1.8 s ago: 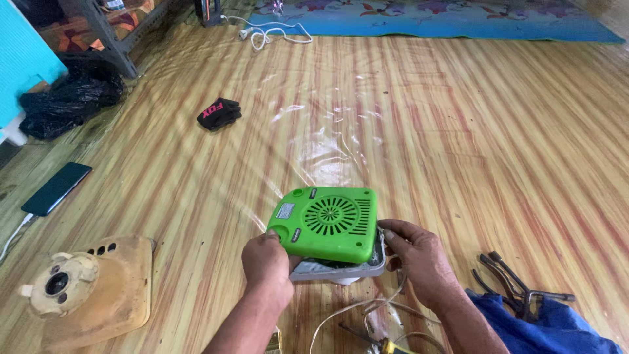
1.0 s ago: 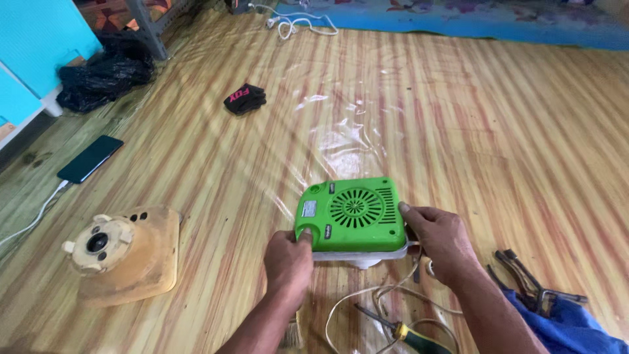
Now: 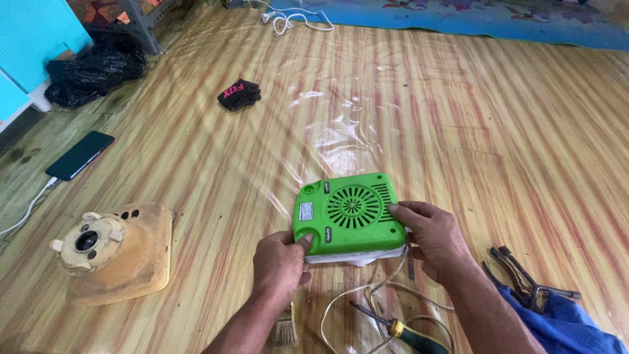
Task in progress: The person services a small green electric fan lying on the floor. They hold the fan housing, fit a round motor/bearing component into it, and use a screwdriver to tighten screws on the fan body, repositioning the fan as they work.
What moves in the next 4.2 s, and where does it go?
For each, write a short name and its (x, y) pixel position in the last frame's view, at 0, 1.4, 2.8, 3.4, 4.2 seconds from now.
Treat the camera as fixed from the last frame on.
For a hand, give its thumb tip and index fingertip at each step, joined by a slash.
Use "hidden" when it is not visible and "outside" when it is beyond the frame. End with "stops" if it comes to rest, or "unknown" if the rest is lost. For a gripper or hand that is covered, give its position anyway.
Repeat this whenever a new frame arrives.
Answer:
green plastic fan housing: (349, 216) (351, 212) (352, 212) (343, 225) (335, 225)
left hand: (308, 238)/(305, 239) (345, 214)/(303, 209) (343, 207)/(311, 204) (333, 221)/(313, 187) (305, 201)/(305, 220)
right hand: (395, 208)/(392, 210) (371, 251)/(390, 235) (397, 238)/(399, 235) (383, 221)/(377, 229) (349, 185)/(365, 212)

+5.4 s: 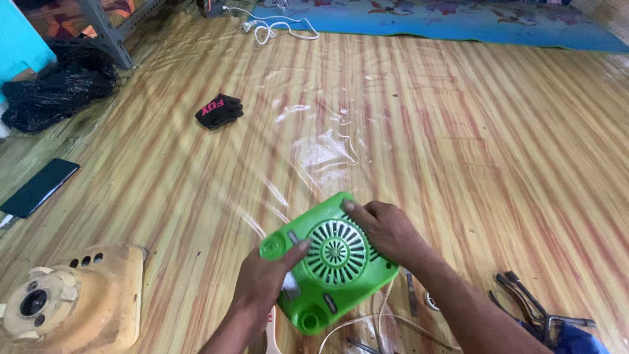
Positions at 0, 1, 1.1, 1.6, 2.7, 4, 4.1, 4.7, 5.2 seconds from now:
green plastic fan housing: (329, 262) (332, 274) (331, 272) (340, 274) (329, 260) (339, 296) (339, 294) (338, 288) (340, 274)
round white bearing component: (432, 300) (432, 300) (432, 300) (432, 300) (432, 300) (435, 287) (421, 284) (343, 293) (304, 322)
yellow and dark green screwdriver: (366, 348) (366, 348) (366, 348) (366, 348) outside outside stops
left hand: (306, 245)/(300, 243) (336, 234)/(313, 249) (335, 234)/(312, 249) (332, 238)/(309, 258) (300, 221)/(305, 242) (325, 257)/(313, 268) (327, 253)/(312, 266) (324, 247)/(306, 261) (324, 242)/(316, 260)
right hand: (349, 204)/(360, 225) (379, 277)/(373, 272) (379, 270)/(372, 262) (373, 275)/(382, 255) (355, 304)/(356, 289) (430, 290)/(432, 278) (423, 288)/(416, 274) (344, 293)/(340, 276) (307, 321)/(302, 308)

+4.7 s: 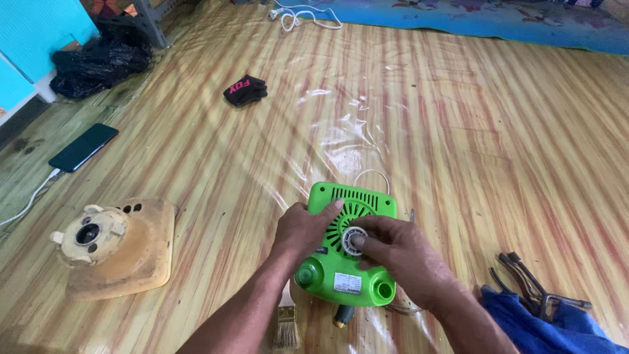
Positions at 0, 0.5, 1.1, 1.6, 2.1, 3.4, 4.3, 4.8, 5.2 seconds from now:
green plastic fan housing: (349, 243) (352, 232) (354, 235) (345, 230) (353, 220) (354, 224) (366, 223) stops
round white bearing component: (355, 241) (319, 262) (311, 240) (321, 225) (353, 196) (338, 185) (349, 190) (344, 188) (343, 190)
left hand: (340, 204)/(321, 220) (340, 201)/(330, 221) (307, 212)/(322, 230) (310, 243)/(312, 221) (327, 219)/(314, 193) (329, 211)/(322, 193) (330, 208)/(340, 188) (329, 207)/(338, 197) (337, 197)/(336, 192)
right hand: (356, 240)/(352, 230) (322, 260)/(317, 253) (316, 237)/(316, 230) (332, 218)/(325, 218) (363, 189)/(356, 187) (351, 179)/(339, 182) (345, 202)/(359, 191) (350, 195)/(352, 190) (353, 201)/(354, 196)

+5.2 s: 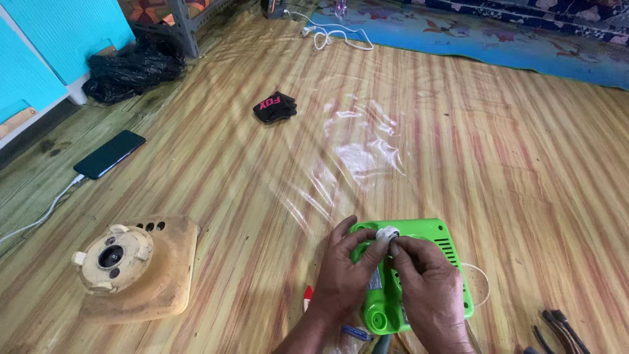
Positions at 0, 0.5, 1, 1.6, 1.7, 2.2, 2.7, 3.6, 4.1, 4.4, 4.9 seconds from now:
left hand: (380, 244)/(375, 234) (382, 245)/(376, 234) (380, 243)/(371, 229) (380, 243)/(376, 232) (379, 243)/(375, 232) (384, 245)/(375, 237) (382, 243)/(376, 235) (384, 246)/(378, 238) (381, 242)/(378, 237) (381, 241)/(378, 237) (368, 251)/(347, 213)
right hand: (395, 249)/(395, 241) (394, 247)/(400, 244) (388, 241)/(394, 236) (384, 245)/(390, 248) (382, 246)/(389, 249) (393, 250)/(395, 248) (390, 249)/(396, 248) (408, 252)/(407, 246) (420, 249)/(411, 241) (410, 253)/(407, 241) (391, 250)/(406, 232)

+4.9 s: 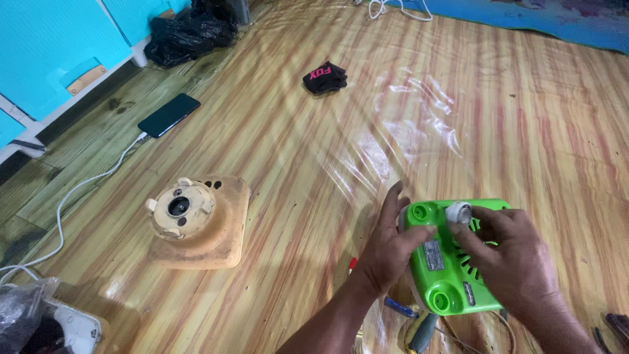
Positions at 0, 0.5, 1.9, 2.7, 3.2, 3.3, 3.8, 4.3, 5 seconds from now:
round white bearing component: (458, 213) (434, 207) (428, 210) (425, 208) stops
left hand: (430, 230)/(403, 190) (438, 247)/(421, 197) (436, 249)/(422, 196) (433, 248)/(422, 195) stops
right hand: (452, 232)/(469, 216) (440, 222)/(438, 197) (482, 219)/(467, 212) (444, 219)/(444, 211) (432, 215)/(433, 209) (434, 216)/(434, 208) (441, 232)/(431, 211) (436, 218)/(433, 210) (447, 222)/(436, 207)

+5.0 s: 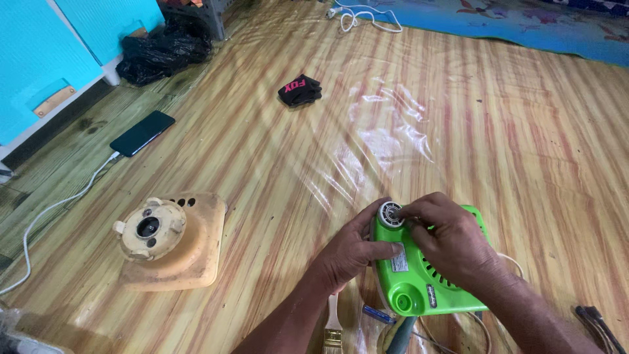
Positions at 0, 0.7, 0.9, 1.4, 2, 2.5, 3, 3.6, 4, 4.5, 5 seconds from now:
green plastic fan housing: (430, 260) (427, 261) (432, 259) (439, 261) (421, 268) (415, 270) (425, 265) (438, 257) (429, 260) (432, 262) (432, 265)
round white bearing component: (391, 214) (390, 214) (390, 215) (388, 217) (360, 239) (354, 242) (368, 231) (381, 225) (373, 225) stops
yellow and dark green screwdriver: (401, 335) (401, 335) (401, 335) (395, 351) outside (483, 353) (510, 255) (490, 197) (438, 190) (427, 189) (431, 191)
left hand: (398, 251)/(390, 202) (395, 249)/(390, 201) (396, 251)/(388, 204) (394, 253)/(386, 206) (375, 277)/(363, 224) (368, 280)/(360, 231) (383, 270)/(369, 219) (402, 236)/(386, 216) (389, 237)/(379, 217) stops
right hand: (413, 225)/(403, 211) (424, 233)/(415, 217) (436, 268)/(427, 252) outside/(377, 328) outside/(385, 323) outside/(459, 315) (579, 236)/(554, 212) (522, 192)/(545, 156) (461, 190)/(477, 154) (453, 185)/(465, 149) (455, 185)/(466, 153)

